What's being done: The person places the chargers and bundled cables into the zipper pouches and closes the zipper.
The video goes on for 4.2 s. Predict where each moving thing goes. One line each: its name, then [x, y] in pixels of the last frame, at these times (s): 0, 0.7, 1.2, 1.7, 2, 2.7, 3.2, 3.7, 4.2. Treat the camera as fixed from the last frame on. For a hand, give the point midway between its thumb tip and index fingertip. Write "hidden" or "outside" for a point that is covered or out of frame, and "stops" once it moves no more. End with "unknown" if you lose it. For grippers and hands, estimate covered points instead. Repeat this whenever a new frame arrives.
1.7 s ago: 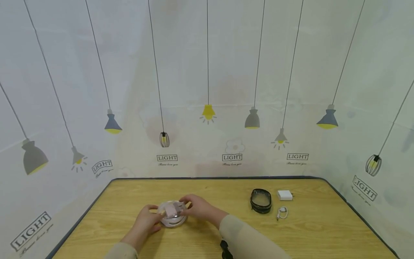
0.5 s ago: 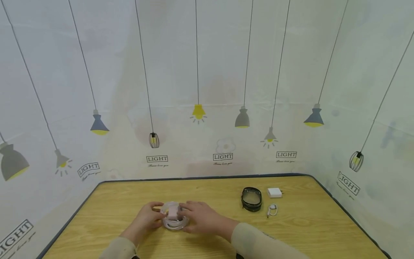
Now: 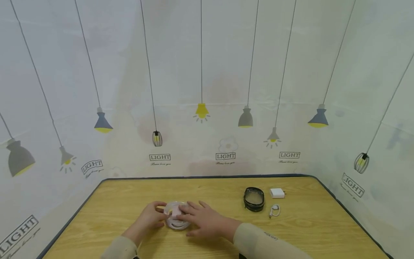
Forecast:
left hand: [170, 207] [170, 200] [174, 202] [176, 203] [174, 204] [171, 204] [163, 206] [160, 209] [159, 212]

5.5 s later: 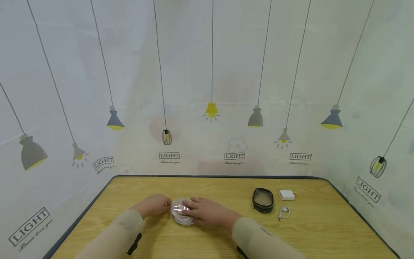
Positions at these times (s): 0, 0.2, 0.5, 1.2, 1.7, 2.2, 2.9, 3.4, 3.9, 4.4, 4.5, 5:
left hand: [172, 205] [171, 205] [170, 205] [170, 206] [169, 207] [168, 210] [169, 213] [169, 214] [170, 214] [173, 210] stops

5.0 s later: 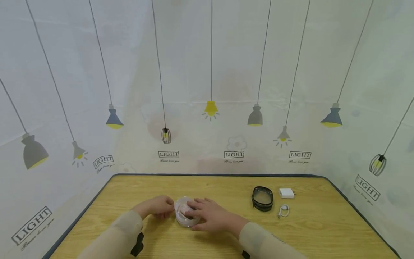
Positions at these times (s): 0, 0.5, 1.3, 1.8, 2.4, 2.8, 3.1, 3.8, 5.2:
left hand: [175, 207] [175, 208] [174, 209] [173, 210] [172, 212] [172, 216] [172, 216] [174, 209] [175, 210]

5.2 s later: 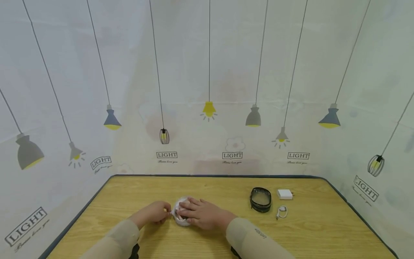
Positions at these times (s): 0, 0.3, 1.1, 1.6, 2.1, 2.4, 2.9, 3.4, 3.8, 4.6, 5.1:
left hand: [172, 212] [172, 212] [175, 218] [173, 216] [172, 212] [174, 210] [176, 204] [176, 201] [176, 201] [172, 206] [172, 211]

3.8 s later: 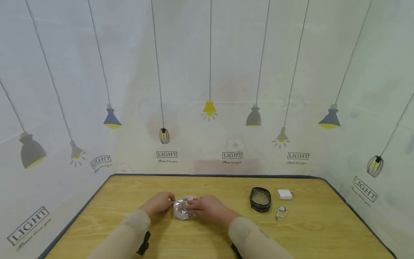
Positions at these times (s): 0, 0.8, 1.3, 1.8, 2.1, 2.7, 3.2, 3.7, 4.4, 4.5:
left hand: [176, 201] [172, 206] [172, 210] [172, 211] [171, 207] [175, 202] [174, 202] [174, 204] [174, 208] [174, 208]

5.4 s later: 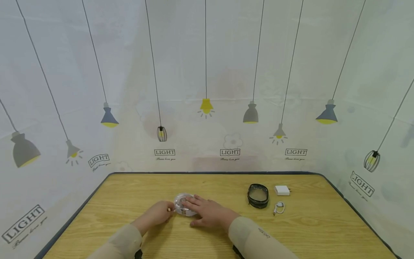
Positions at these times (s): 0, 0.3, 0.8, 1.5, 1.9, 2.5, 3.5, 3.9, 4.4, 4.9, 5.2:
clear white-trimmed zipper pouch with pink charger and cable: [186, 205] [186, 205] [186, 205] [187, 205] [188, 205] [188, 205] [185, 202] [185, 200] [184, 198] stops
left hand: [175, 209] [177, 210] [177, 211] [180, 208] [183, 211] [184, 207] [180, 199] [178, 196] [176, 193] [173, 189] [171, 187]

